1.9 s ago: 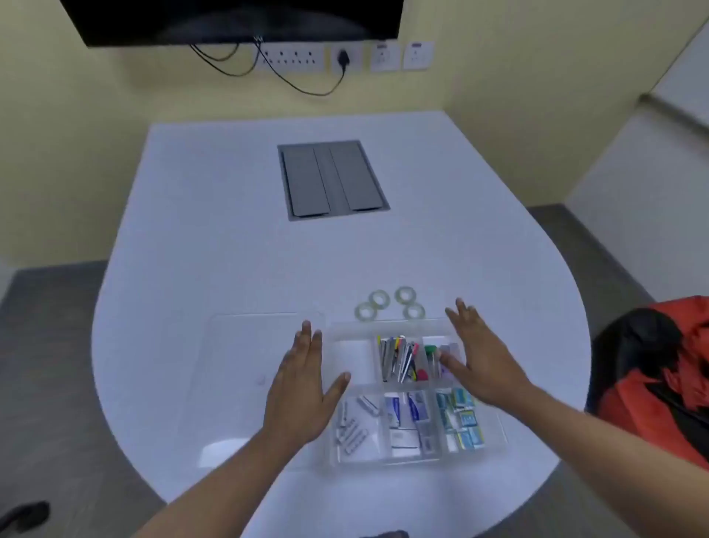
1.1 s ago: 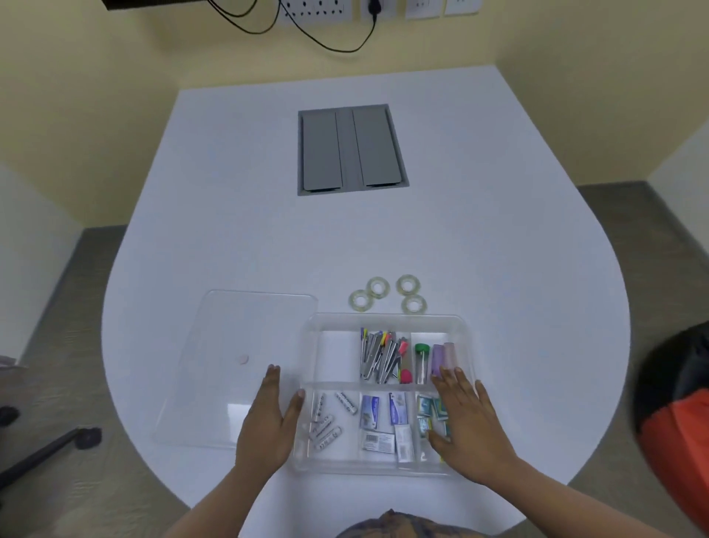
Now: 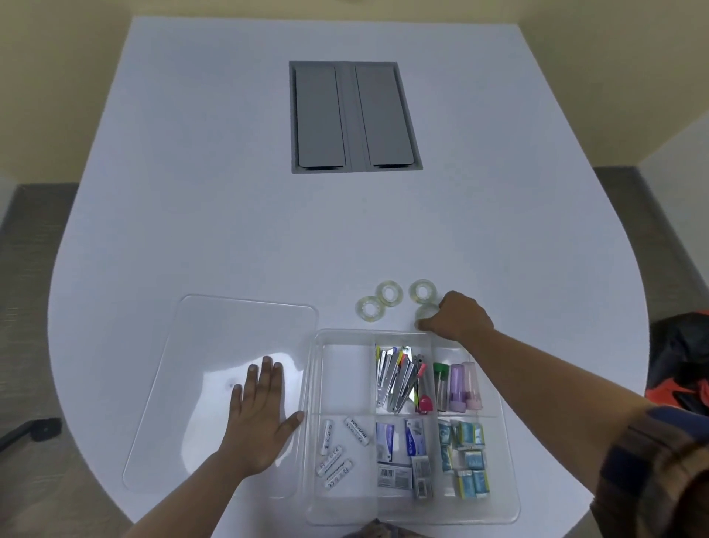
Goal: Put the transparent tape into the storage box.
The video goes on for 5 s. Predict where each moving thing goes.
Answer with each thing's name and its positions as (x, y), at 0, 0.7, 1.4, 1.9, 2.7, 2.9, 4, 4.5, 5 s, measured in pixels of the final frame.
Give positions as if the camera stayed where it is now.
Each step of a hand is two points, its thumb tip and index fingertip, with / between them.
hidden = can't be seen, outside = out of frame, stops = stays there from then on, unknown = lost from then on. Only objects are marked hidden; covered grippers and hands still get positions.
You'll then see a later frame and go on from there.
transparent tape roll: (428, 316) (404, 314) (352, 386) (356, 397) stops
transparent tape roll: (422, 292) (422, 292) (422, 292) (422, 292) (424, 291) (415, 281) (342, 383) stops
transparent tape roll: (389, 293) (389, 293) (389, 293) (389, 293) (389, 293) (389, 293) (389, 293) (390, 293) (377, 301)
right hand: (416, 324)/(440, 315) (397, 327)/(405, 305) (381, 388)/(372, 388) (377, 325)/(372, 327) (418, 304)/(430, 280) (409, 293)/(419, 281) (373, 312)/(366, 309) (402, 308)/(386, 278) (378, 315)/(381, 307)

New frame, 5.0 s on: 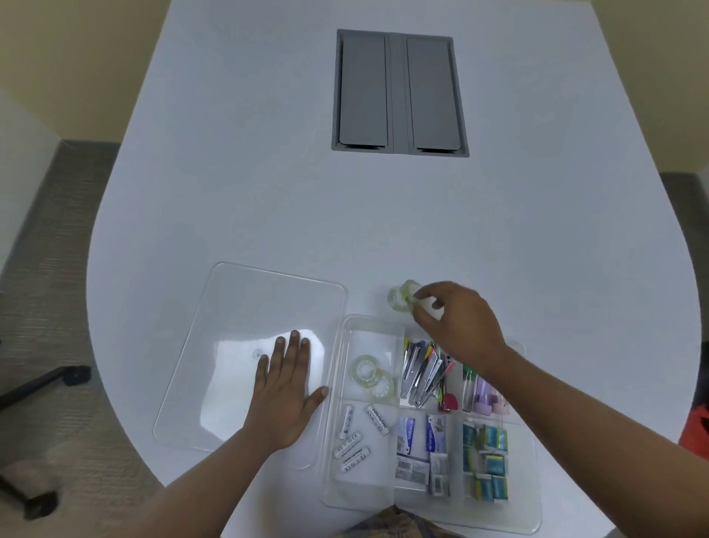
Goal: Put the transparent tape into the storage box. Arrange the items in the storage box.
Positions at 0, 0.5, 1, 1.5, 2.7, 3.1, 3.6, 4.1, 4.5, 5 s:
transparent tape roll: (412, 293) (374, 353) (382, 351) stops
transparent tape roll: (398, 298) (398, 298) (398, 298) (402, 297) (361, 350) (360, 345) (365, 351) hidden hidden hidden
left hand: (323, 385)/(302, 340) (325, 383)/(302, 337) (326, 383)/(303, 338) (326, 383)/(303, 338) (325, 383)/(302, 337) (326, 383)/(303, 336) (368, 370)/(366, 362) (371, 372)/(375, 353) (371, 376)/(375, 354) (370, 384)/(370, 323)
right hand: (413, 307)/(416, 299) (385, 364)/(377, 358) (394, 319)/(393, 318) (393, 305)/(407, 281) (378, 360)/(367, 352) (389, 357)/(384, 343) (417, 380)/(446, 322) (414, 388)/(449, 326) stops

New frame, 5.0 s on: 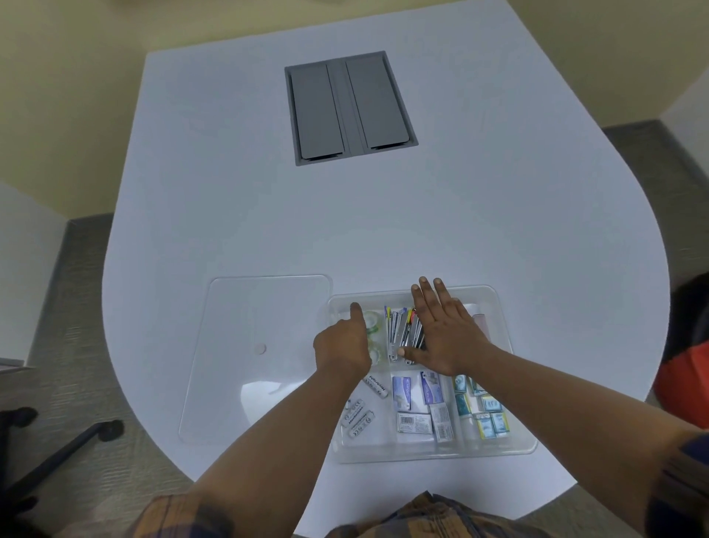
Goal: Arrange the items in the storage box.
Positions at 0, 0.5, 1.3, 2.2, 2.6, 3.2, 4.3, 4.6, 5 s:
transparent tape roll: hidden hidden (363, 349) (366, 349) (372, 341) (367, 320) (362, 321) stops
left hand: (362, 353)/(351, 299) (347, 347)/(347, 315) (353, 346)/(347, 333) (356, 342)/(360, 330) (382, 355)/(365, 344) (375, 318)/(354, 320) (342, 336)/(349, 328) (348, 324)/(355, 317) (296, 359)/(292, 353)

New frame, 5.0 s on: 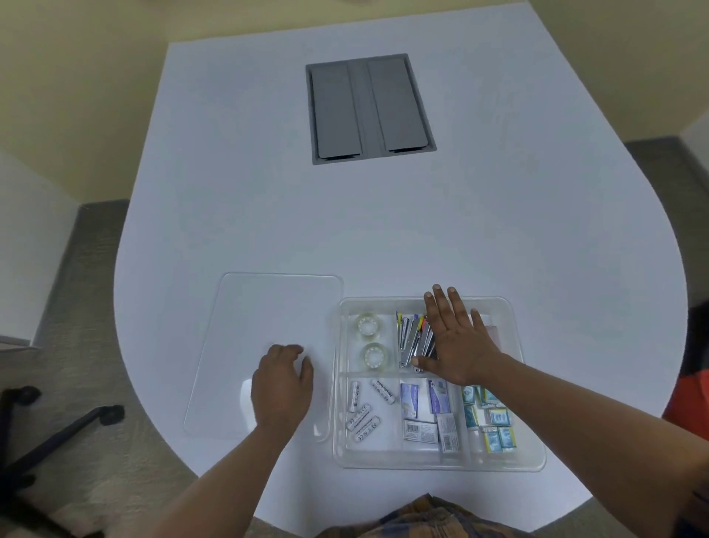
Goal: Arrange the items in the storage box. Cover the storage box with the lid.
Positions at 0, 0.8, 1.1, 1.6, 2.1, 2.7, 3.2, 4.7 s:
clear plastic lid: (267, 353) (264, 354) (257, 343) (244, 295) (278, 274) (427, 296) (450, 377) (409, 375)
clear compartment storage box: (433, 380) (433, 380) (433, 380) (433, 380) (433, 380) (433, 380) (433, 380) (408, 380)
left hand: (305, 358)/(301, 352) (335, 409)/(310, 392) (304, 411)/(299, 387) (215, 364)/(225, 330) (153, 306)/(192, 266) (294, 239)/(256, 178) (358, 369)/(341, 347) (333, 367)/(321, 310)
right hand: (410, 357)/(431, 292) (388, 407)/(383, 381) (372, 414)/(367, 388) (373, 400)/(365, 373) (401, 338)/(401, 289) (561, 287)/(535, 303) (543, 367)/(541, 360) (485, 366)/(492, 322)

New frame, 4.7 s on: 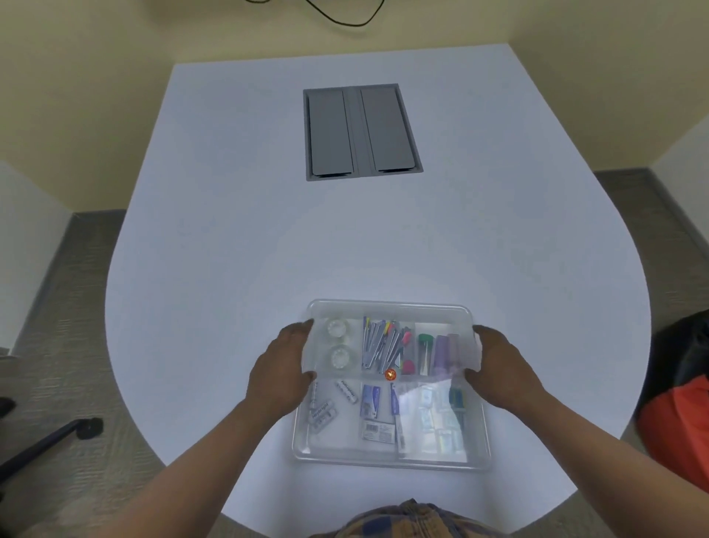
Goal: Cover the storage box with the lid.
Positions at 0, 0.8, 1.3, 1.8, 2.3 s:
clear plastic lid: (391, 379) (391, 355) stops
clear compartment storage box: (391, 385) (391, 361) stops
left hand: (319, 371)/(309, 316) (327, 378)/(316, 288) (316, 399)/(303, 412) (312, 403)/(316, 397) (356, 372)/(322, 306)
right hand: (463, 371)/(470, 330) (450, 369)/(458, 296) (460, 407)/(462, 408) (463, 415)/(465, 407) (426, 383)/(457, 311)

